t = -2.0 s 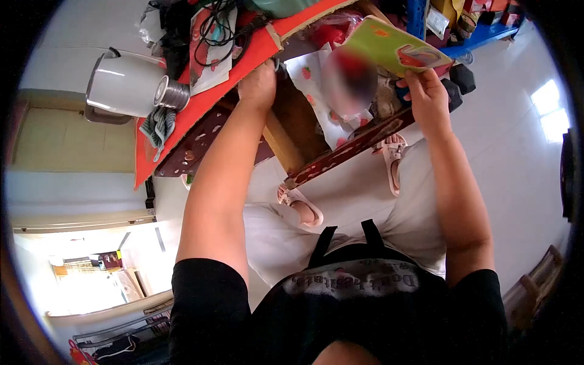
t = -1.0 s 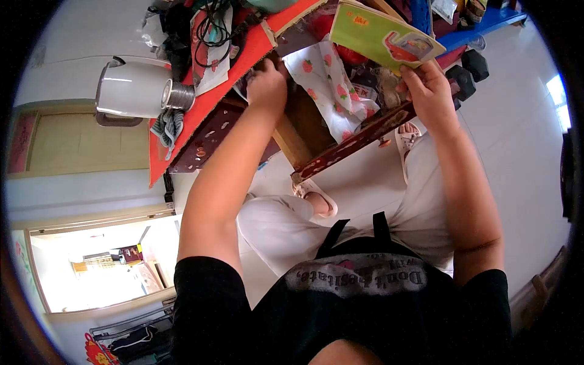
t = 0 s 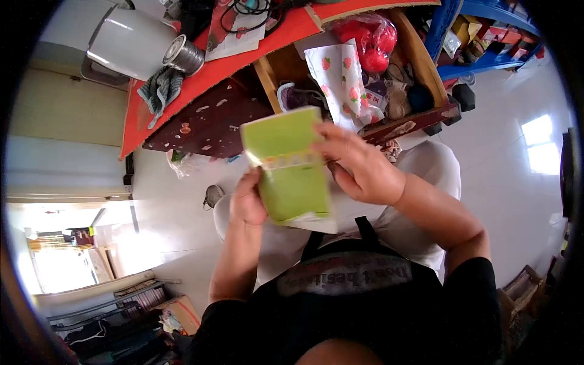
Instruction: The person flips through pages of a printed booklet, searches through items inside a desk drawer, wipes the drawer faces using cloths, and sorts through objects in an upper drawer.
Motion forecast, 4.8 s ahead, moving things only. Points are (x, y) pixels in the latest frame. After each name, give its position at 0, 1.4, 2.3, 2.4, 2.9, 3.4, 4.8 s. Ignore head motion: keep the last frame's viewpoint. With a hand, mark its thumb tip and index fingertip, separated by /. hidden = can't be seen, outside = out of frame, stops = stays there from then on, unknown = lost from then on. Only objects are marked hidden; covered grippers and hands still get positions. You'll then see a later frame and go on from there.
green booklet: (288, 168) (276, 139) (236, 162) (241, 154) (247, 148) (254, 145) (238, 136)
purple striped cloth: (299, 98) (301, 94) (289, 92) (294, 100) (297, 107) (253, 68) (295, 123)
left hand: (249, 166)/(268, 156) (252, 144)/(264, 127) (220, 162)/(226, 139) (224, 162)/(231, 137) (228, 160)/(236, 141) (231, 156)/(243, 137) (216, 158)/(220, 140)
right hand: (334, 172)/(316, 162) (292, 81)/(286, 76) (295, 100)/(294, 85) (303, 111)/(301, 98) (306, 110)/(301, 102) (254, 57)/(253, 48) (305, 120)/(310, 98)

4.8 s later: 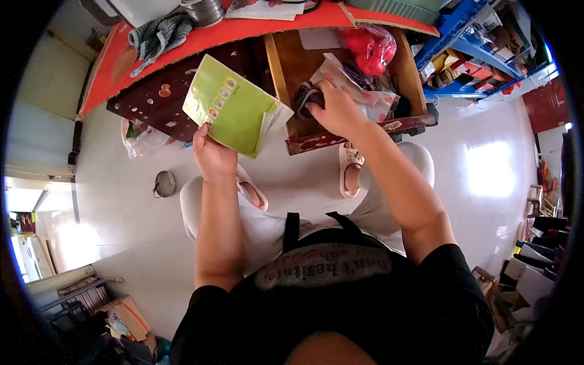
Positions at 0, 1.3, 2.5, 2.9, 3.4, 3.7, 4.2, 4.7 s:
green booklet: (234, 105) (215, 116) (210, 112) (228, 110) (251, 98) (254, 106) (274, 109) (303, 104)
purple striped cloth: (307, 99) (273, 118) (270, 127) (273, 138) (278, 152) stops
left hand: (204, 125)/(211, 107) (194, 131)/(197, 118) (190, 131)/(194, 116) (203, 120)/(210, 113) (238, 123)/(236, 109) (226, 125)/(238, 115) (235, 129)/(251, 121) (237, 125)/(254, 118)
right hand: (311, 102)/(319, 82) (291, 116)/(279, 107) (288, 140)/(275, 111) (276, 110)/(273, 97) (292, 96)/(287, 96) (296, 103)/(290, 92) (297, 105)/(296, 83) (370, 81)/(338, 70)

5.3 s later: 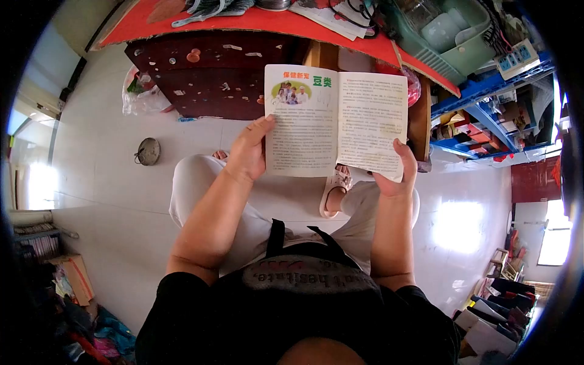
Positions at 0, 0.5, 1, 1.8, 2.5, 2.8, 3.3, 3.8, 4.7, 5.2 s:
green booklet: (336, 122) (309, 130) (332, 129) (338, 134) (340, 137) (343, 140) (336, 138) stops
left hand: (270, 117)/(286, 117) (292, 134)/(313, 126) (289, 122)/(304, 121) (282, 122)/(292, 122) (300, 129)/(319, 125) (304, 127)/(323, 129) (272, 114)/(291, 113) unknown
right hand: (399, 144)/(382, 120) (306, 164)/(342, 111) (361, 151)/(370, 123) (389, 154)/(387, 137) (368, 160)/(371, 140) (389, 157)/(371, 145) (385, 154)/(378, 150) stops

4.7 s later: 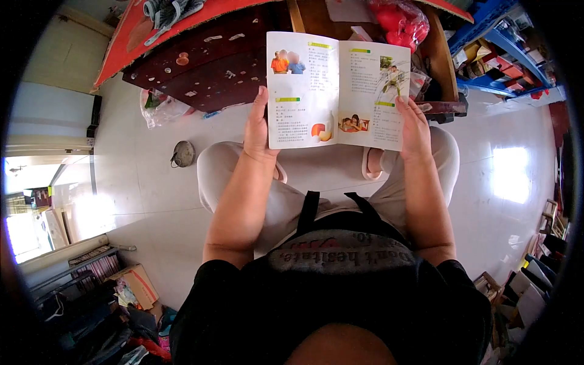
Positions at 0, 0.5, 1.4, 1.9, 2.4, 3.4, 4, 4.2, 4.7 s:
green booklet: (338, 92) (337, 93) (346, 92) (341, 94) (338, 93) (354, 35) (347, 34) (335, 38) (352, 57)
purple striped cloth: hidden hidden hidden hidden hidden (318, 80) (308, 88) (304, 84) (295, 84)
white strawberry-print bag: (400, 85) (400, 85) (400, 85) (400, 85) (400, 85) (400, 85) (400, 85) (400, 85) (391, 57)
left hand: (262, 86)/(285, 79) (263, 86)/(285, 78) (308, 89)/(326, 91) (283, 85)/(309, 80) (262, 91)/(295, 80) (322, 112)/(308, 84) (297, 93)/(293, 85) (288, 89)/(289, 85) (270, 92)/(275, 88)
right hand: (401, 97)/(393, 93) (401, 99)/(392, 94) (398, 98)/(388, 95) (413, 96)/(395, 92) (410, 97)/(394, 94) (376, 34)/(372, 15) (368, 35)/(365, 25) (358, 37)/(358, 17) (402, 65)/(405, 61)

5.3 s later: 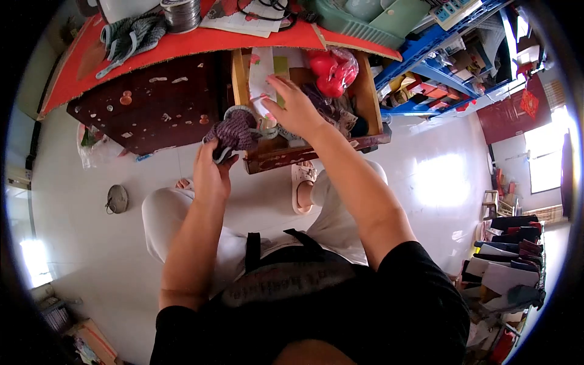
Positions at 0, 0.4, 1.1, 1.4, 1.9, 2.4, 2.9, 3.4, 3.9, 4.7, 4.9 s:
white strawberry-print bag: (263, 84) (267, 110) stops
clear bag of red balls: (333, 70) (332, 70) (268, 66) stops
purple polka-dot pouch: (319, 102) (319, 102) (319, 102) (319, 101) (318, 98) (321, 99) (320, 102) (309, 95) (313, 65) (319, 103) (319, 103)
white packet with red print: (316, 119) (316, 119) (316, 119) (316, 119) (316, 119) (313, 113) (312, 127) (307, 110) (300, 81) (307, 90) (307, 90)
eyeglasses in clear zip bag: hidden hidden hidden hidden hidden hidden hidden hidden (330, 94) (355, 112) (348, 120)
left hand: (212, 141)/(217, 137) (215, 140)/(222, 134) (216, 136)/(225, 129) (216, 139)/(224, 132) (217, 137)/(224, 130) stops
right hand: (269, 101)/(280, 73) (330, 71)/(353, 69) (257, 73)/(297, 59) (293, 87)/(312, 71) (325, 118)/(331, 103) (322, 122)/(328, 107) (327, 110)/(334, 104) (316, 113)/(325, 97) (320, 51)/(327, 57) (372, 102)/(364, 97) (373, 107)/(364, 105)

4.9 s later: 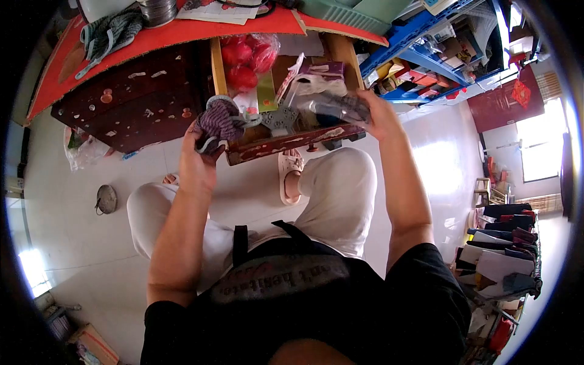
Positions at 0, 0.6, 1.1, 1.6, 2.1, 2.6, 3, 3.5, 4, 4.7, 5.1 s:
purple striped cloth: (221, 122) (230, 173) (223, 163) (221, 160) (232, 172) (237, 176) stops
eyeglasses in clear zip bag: (332, 107) (281, 117) (250, 112) (249, 115) (254, 101) (219, 112) (226, 108) (227, 111) (226, 112) (225, 112) (234, 109)
left hand: (195, 129)/(203, 119) (213, 131)/(224, 126) (200, 127)/(208, 128) (199, 126)/(207, 125) (219, 133)/(232, 128) (225, 136)/(235, 132) (233, 141)/(242, 136) (232, 140)/(240, 139) (232, 140)/(240, 140) (234, 143)/(239, 140) (231, 140)/(237, 136)
right hand: (358, 93)/(349, 91) (316, 117)/(306, 103) (306, 100)/(297, 88) (306, 100)/(301, 101) (313, 101)/(310, 100) (280, 124)/(275, 120) (267, 133)/(263, 128) (265, 133)/(260, 135) (274, 130)/(266, 132) (272, 133)/(264, 137) (277, 128)/(269, 128)

